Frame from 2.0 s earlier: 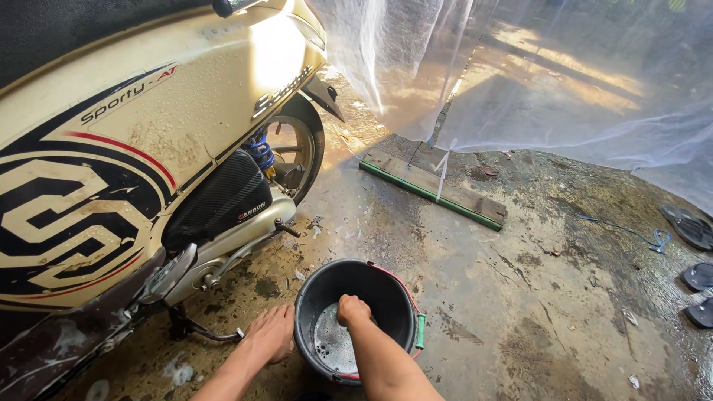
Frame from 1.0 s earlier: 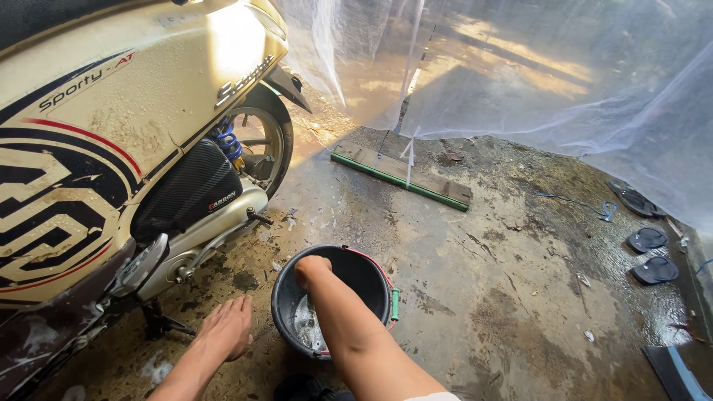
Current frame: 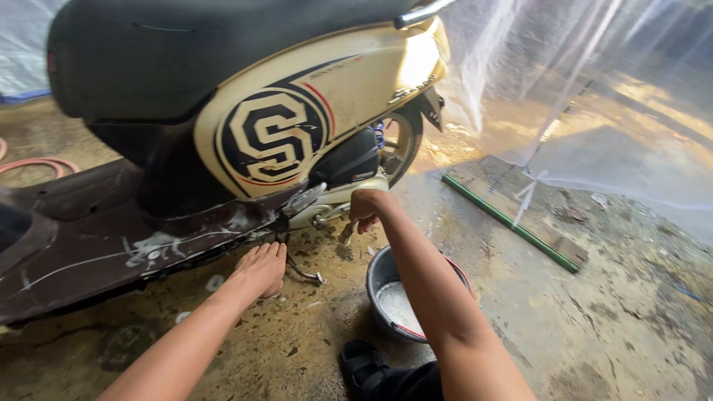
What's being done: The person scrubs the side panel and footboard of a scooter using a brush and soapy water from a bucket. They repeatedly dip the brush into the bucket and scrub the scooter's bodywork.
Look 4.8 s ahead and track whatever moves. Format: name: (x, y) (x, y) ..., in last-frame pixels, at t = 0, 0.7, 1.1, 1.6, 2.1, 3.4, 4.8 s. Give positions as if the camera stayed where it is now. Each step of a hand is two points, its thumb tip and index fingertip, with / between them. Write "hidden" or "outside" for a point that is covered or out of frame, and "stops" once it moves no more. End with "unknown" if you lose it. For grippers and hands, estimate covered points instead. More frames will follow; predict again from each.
small paintbrush with pale handle: (349, 229) (251, 256) (224, 289) (220, 289) (250, 270) (264, 262) (252, 273)
left hand: (278, 283)/(279, 248) (165, 315)/(164, 269) (126, 325)/(144, 274) (149, 311)/(148, 263) (149, 312)/(154, 261) (153, 313)/(160, 260) (158, 311)/(157, 261)
right hand: (357, 224)/(358, 229) (249, 262)/(259, 257) (236, 297)/(236, 295) (232, 306)/(231, 300) (257, 290)/(264, 269) (266, 290)/(274, 271) (259, 301)/(264, 283)

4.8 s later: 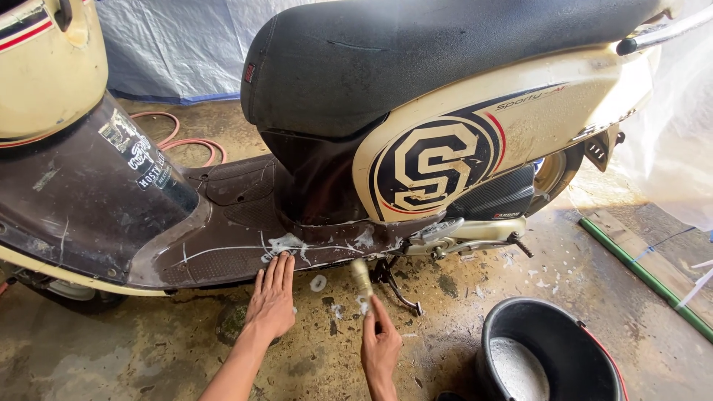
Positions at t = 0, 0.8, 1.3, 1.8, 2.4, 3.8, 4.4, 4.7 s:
small paintbrush with pale handle: (364, 286) (340, 290) (359, 290) (544, 305) (567, 329) (494, 353) (500, 334) (495, 319)
left hand: (280, 303)/(288, 256) (272, 303)/(289, 255) (307, 295)/(307, 245) (432, 289)/(471, 241) (465, 344)/(494, 302) (467, 389)/(486, 372) (421, 356)/(444, 328) (406, 337)/(420, 303)
right hand: (367, 317)/(374, 300) (344, 320)/(344, 301) (372, 304)/(371, 299) (561, 301)/(555, 305) (579, 330)/(577, 342) (498, 352)/(501, 352) (491, 337)/(493, 340) (494, 307)/(498, 317)

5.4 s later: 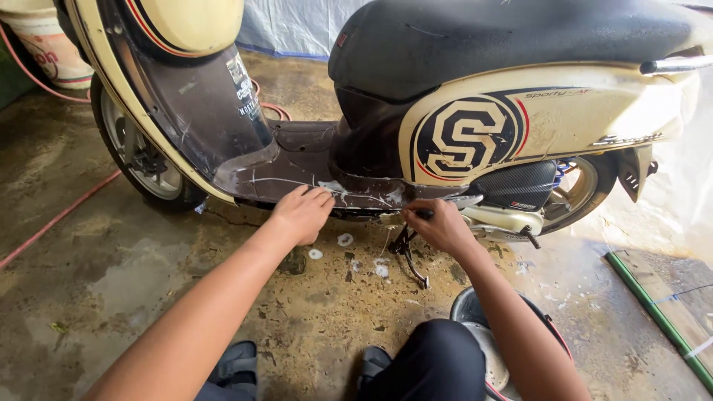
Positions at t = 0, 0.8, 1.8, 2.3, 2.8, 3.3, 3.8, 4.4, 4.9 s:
small paintbrush with pale handle: (400, 217) (331, 229) (342, 237) (340, 233) (346, 233) (360, 236) (367, 234) (355, 233) (349, 233)
left hand: (312, 225)/(329, 198) (305, 216)/(320, 194) (291, 223)/(311, 199) stops
right hand: (407, 217)/(402, 215) (345, 229)/(341, 230) (343, 257)/(342, 246) (339, 244)/(342, 236) (339, 246)/(345, 237) (354, 249)/(362, 240) (356, 247)/(366, 240) (348, 248)/(356, 238) (346, 245)/(350, 236)

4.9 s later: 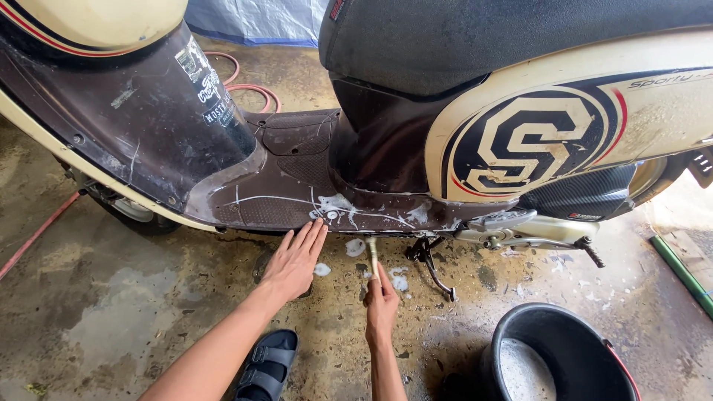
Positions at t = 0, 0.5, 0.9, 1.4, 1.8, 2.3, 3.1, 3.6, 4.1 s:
small paintbrush with pale handle: (373, 260) (370, 258) (370, 256) (351, 253) (331, 252) (322, 252) (354, 249) (347, 256) (348, 253)
left hand: (295, 263)/(323, 226) (294, 263)/(323, 226) (297, 267)/(322, 228) (287, 264)/(304, 223) (286, 264)/(304, 223) (287, 265)/(304, 224) (282, 259)/(303, 221) stops
right hand: (371, 277)/(375, 262) (368, 274)/(371, 263) (370, 271)/(373, 262) (351, 267)/(352, 256) (333, 263)/(333, 254) (328, 265)/(325, 256) (349, 269)/(356, 256) (344, 270)/(348, 257) (344, 272)/(348, 259)

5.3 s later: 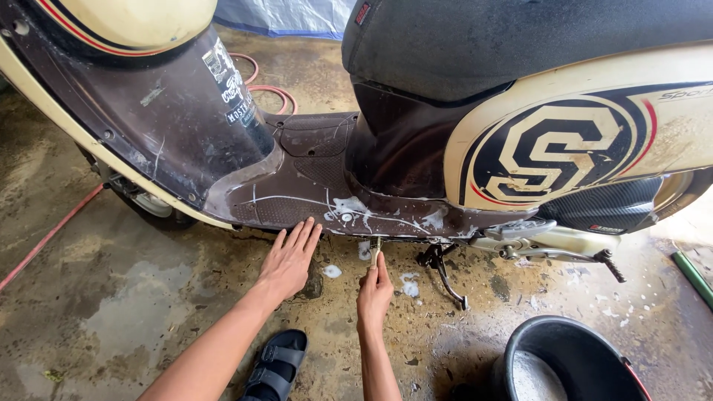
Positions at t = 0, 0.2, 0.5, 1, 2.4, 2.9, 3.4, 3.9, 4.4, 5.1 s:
small paintbrush with pale handle: (375, 255) (375, 254) (344, 256) (367, 256) (351, 253) (358, 251) (359, 251) (349, 251) (349, 251) (395, 258)
right hand: (372, 268)/(381, 254) (374, 272)/(378, 256) (345, 277)/(348, 257) (360, 276)/(369, 261) (352, 278)/(355, 263) (358, 271)/(363, 256) (357, 263)/(361, 251) (349, 267)/(351, 252) (353, 272)/(352, 257) (379, 281)/(392, 266)

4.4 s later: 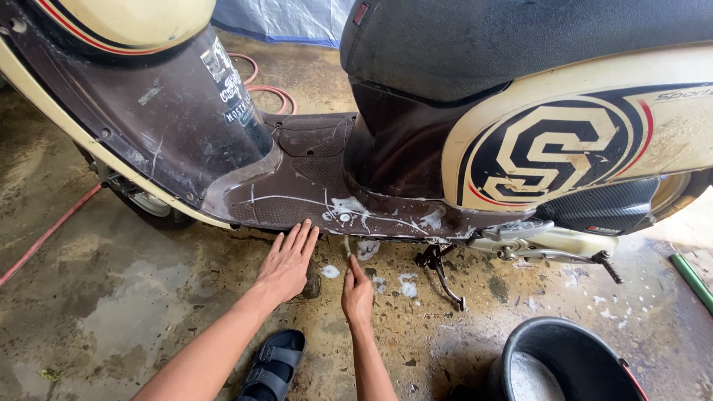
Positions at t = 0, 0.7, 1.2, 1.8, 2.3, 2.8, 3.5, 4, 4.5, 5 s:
small paintbrush with pale handle: (348, 251) (393, 258) (382, 258) (392, 268) (511, 310) (574, 371) (580, 370) (616, 355) (598, 352) (546, 299)
left hand: (289, 271)/(313, 230) (288, 266)/(314, 227) (292, 268)/(313, 227) (327, 287)/(356, 255) (430, 321)/(476, 291) (494, 363)/(531, 353) (488, 356)/(526, 347) (485, 351)/(525, 337) (454, 341)/(493, 322) (388, 306)/(422, 275)
right hand: (351, 271)/(350, 257) (377, 281)/(390, 266) (379, 280)/(387, 265) (395, 288)/(397, 275) (527, 326)/(518, 314) (591, 383)/(579, 372) (593, 380)/(581, 371) (632, 374)/(622, 362) (616, 376)/(609, 361) (574, 329)/(563, 308)

